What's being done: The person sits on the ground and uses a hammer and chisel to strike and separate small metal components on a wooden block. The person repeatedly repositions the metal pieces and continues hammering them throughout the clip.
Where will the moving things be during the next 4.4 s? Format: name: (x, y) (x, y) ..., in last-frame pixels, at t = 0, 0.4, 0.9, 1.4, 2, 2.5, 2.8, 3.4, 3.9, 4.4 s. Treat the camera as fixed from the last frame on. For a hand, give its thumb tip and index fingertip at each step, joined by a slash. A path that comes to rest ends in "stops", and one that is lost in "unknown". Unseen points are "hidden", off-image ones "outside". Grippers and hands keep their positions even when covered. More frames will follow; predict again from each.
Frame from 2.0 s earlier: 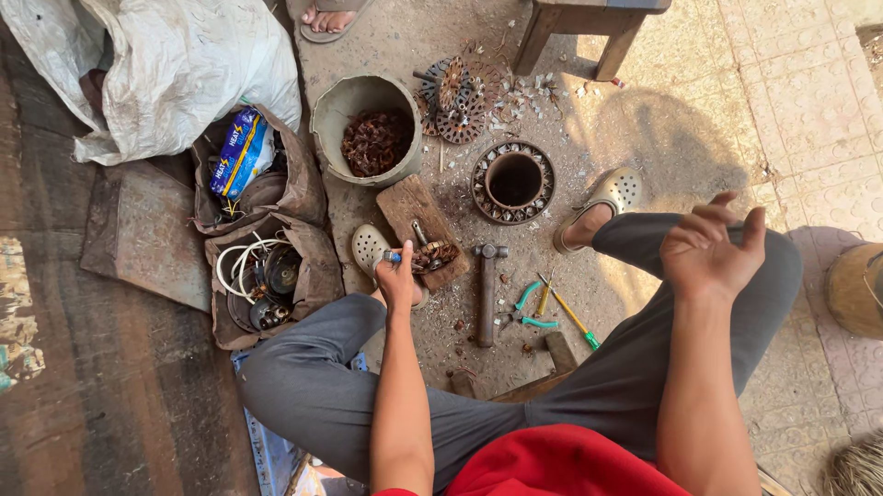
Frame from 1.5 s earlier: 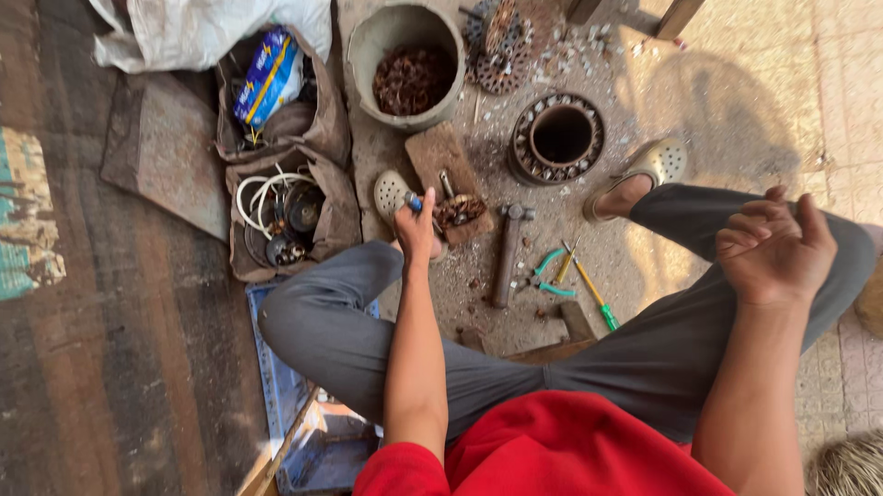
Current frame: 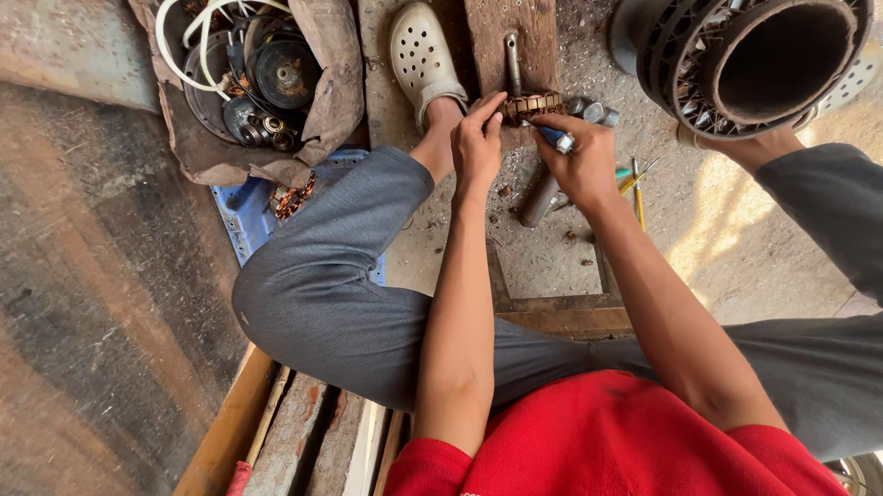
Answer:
blue-handled chisel blade: (552, 135) (551, 124) (571, 131) (575, 135) (588, 100) (562, 111) (562, 125) (586, 138) (581, 126) (573, 136)
copper-wound stator with shaft: (530, 106) (529, 105) (531, 105) (529, 104) (530, 102) (532, 100) (542, 99) (530, 107) (537, 100) (545, 93)
left hand: (498, 114)/(501, 89) (497, 115)/(496, 92) (500, 113)/(499, 90) (500, 110)/(499, 88) (501, 109)/(500, 86) (502, 112)/(500, 90) (509, 113)/(507, 92) (509, 110)/(502, 90) (519, 118)/(505, 100) (540, 121)/(547, 77)
right hand: (537, 136)/(539, 117) (533, 121)/(535, 113) (560, 128)/(557, 119) (565, 143)/(560, 136) (562, 99)/(575, 99) (564, 112)/(564, 99) (563, 125)/(567, 126) (573, 140)/(574, 122) (567, 128)/(567, 124) (557, 142)/(569, 104)

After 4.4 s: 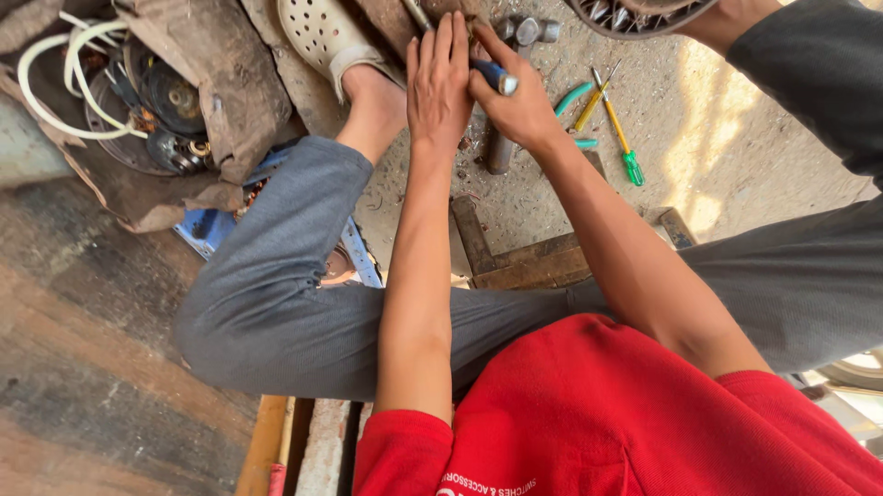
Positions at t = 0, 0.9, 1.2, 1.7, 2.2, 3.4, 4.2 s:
ball-peen hammer with brown handle: (502, 146) (564, 91) (574, 143) (561, 140) (571, 141) (567, 95) (567, 95)
blue-handled chisel blade: (490, 72) (487, 76) (486, 68) (484, 65) (481, 68) (586, 132) (588, 155)
copper-wound stator with shaft: (462, 25) (471, 31) (470, 40) (471, 36) (469, 36) (455, 60) (451, 52)
left hand: (462, 60)/(451, 9) (469, 49)/(453, 7) (469, 50)/(453, 8) (470, 43)/(451, 5) (465, 52)/(445, 7) (449, 92)/(427, 52) (427, 80)/(412, 32)
right hand: (473, 84)/(476, 36) (554, 74)/(573, 91) (569, 192)/(583, 180) (555, 189)/(563, 184) (557, 179)/(570, 166) (591, 148)/(597, 133) (589, 171)/(589, 139)

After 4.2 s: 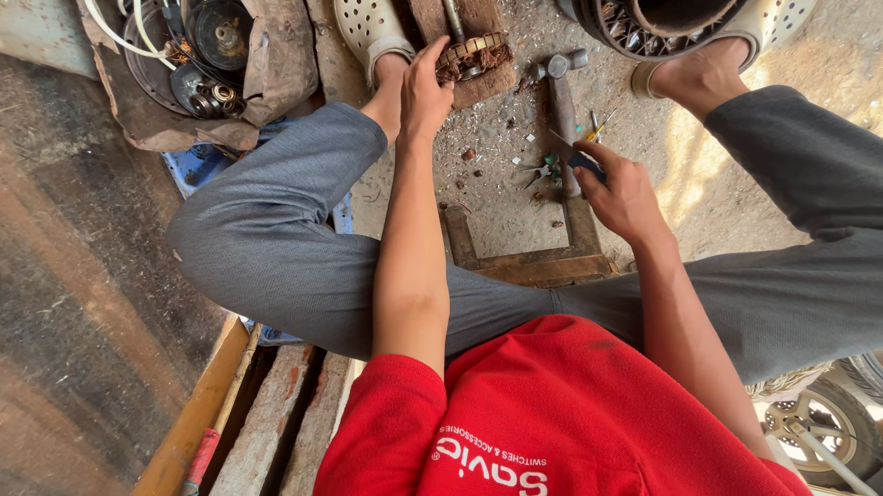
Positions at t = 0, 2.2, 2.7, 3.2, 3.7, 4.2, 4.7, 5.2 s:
ball-peen hammer with brown handle: (563, 116) (563, 116) (563, 116) (563, 116) (566, 139) (556, 127) (557, 120) (555, 133)
blue-handled chisel blade: (579, 158) hidden hidden hidden (456, 73) (461, 89) (472, 69) (480, 59)
copper-wound stator with shaft: (472, 56) hidden (472, 52) (443, 27) (470, 49) (482, 47) stops
right hand: (579, 171)/(581, 146) (475, 41)/(486, 29) (433, 47)/(461, 34) (438, 54)/(459, 39) (546, 77)/(550, 79) (544, 138)/(579, 122) (567, 161)/(580, 167) (551, 191)/(558, 176)

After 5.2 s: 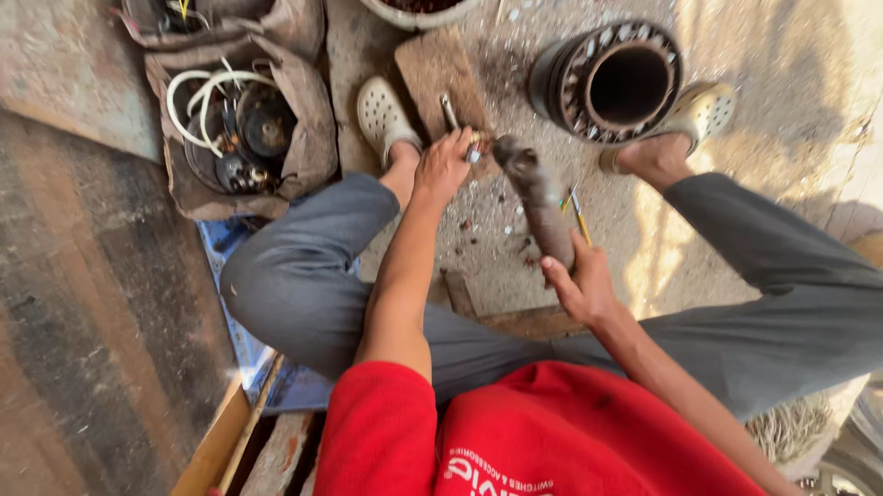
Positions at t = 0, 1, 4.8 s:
ball-peen hammer with brown handle: (539, 207) (529, 219) (511, 212)
right hand: (539, 253)/(544, 242) (521, 246)/(531, 238) (519, 254)/(537, 251)

